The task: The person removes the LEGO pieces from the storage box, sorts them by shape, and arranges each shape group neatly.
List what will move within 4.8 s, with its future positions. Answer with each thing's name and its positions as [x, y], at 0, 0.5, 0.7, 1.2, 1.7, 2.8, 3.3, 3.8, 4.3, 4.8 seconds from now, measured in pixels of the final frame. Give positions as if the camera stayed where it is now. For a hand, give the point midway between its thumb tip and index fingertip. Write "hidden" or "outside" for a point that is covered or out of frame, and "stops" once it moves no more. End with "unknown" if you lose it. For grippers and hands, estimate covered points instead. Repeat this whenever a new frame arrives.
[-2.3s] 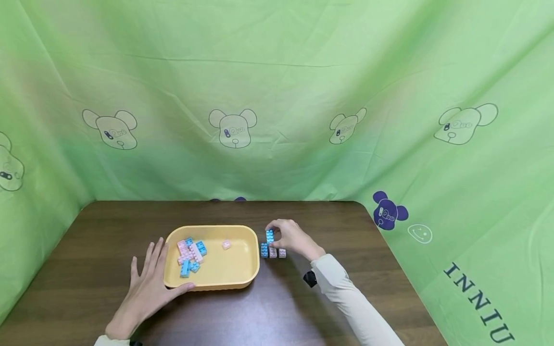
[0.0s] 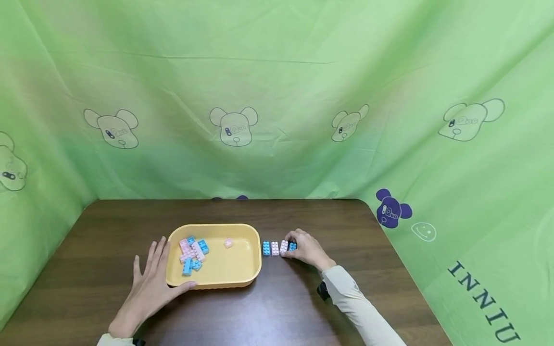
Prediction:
right hand: [299, 249] [294, 232] [283, 226] [256, 226] [236, 234] [216, 245] [216, 247] [215, 247] [215, 247] [219, 244]

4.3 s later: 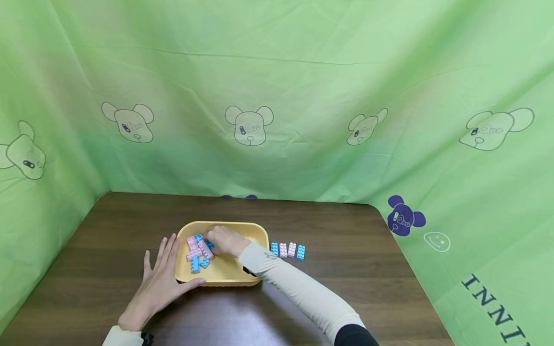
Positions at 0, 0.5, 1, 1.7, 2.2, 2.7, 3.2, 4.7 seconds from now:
blue 2x4 LEGO brick: [209, 245] [217, 239] [227, 235] [241, 235] [249, 233] [256, 236] [267, 235] [297, 245]
right hand: [223, 245] [228, 242] [237, 239] [251, 239] [258, 236] [266, 240] [275, 235] [306, 247]

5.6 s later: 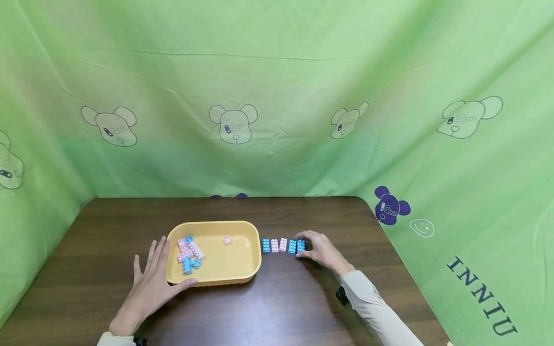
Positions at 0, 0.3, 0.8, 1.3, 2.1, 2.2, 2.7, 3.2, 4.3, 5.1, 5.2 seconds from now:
right hand: [310, 246] [312, 247] [311, 245] [297, 233] [244, 230] [238, 230] [219, 234] [211, 236] [198, 244] stops

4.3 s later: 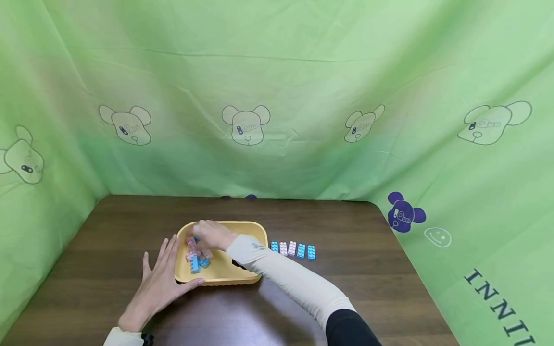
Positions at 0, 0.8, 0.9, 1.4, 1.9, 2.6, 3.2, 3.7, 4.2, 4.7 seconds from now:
pink 2x4 LEGO brick: [191, 244] [192, 245] [193, 245] [192, 245] [193, 245] [196, 243] [203, 239] [215, 237] [226, 234] [251, 231]
right hand: [207, 243] [207, 246] [207, 246] [206, 248] [205, 250] [208, 247] [213, 242] [226, 238] [239, 236] [264, 232]

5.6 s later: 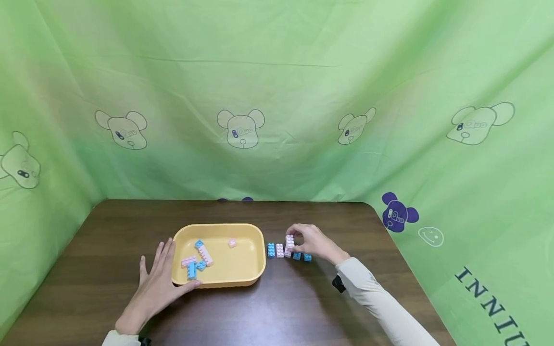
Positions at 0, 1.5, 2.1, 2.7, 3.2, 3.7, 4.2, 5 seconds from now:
pink 2x4 LEGO brick: [290, 241] [316, 253] stops
right hand: [303, 243] [328, 253] [315, 236] [276, 232] [242, 236] [214, 242] [205, 245] [198, 259]

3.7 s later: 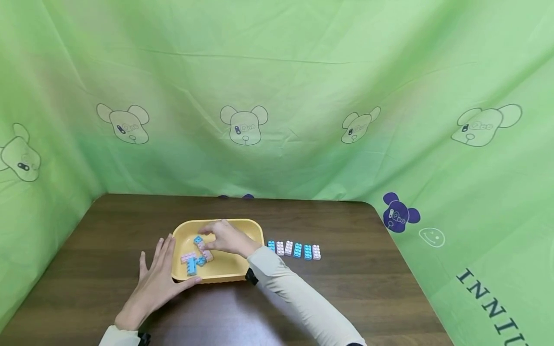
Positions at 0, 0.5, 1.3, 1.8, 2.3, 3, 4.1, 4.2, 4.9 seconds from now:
pink 2x4 LEGO brick: [188, 257] [188, 257] [188, 257] [187, 258] [187, 255] [187, 245] [204, 239] [206, 240] [220, 239]
right hand: [215, 239] [205, 241] [198, 256] [198, 259] [199, 256] [196, 246] [214, 242] [217, 242] [229, 242]

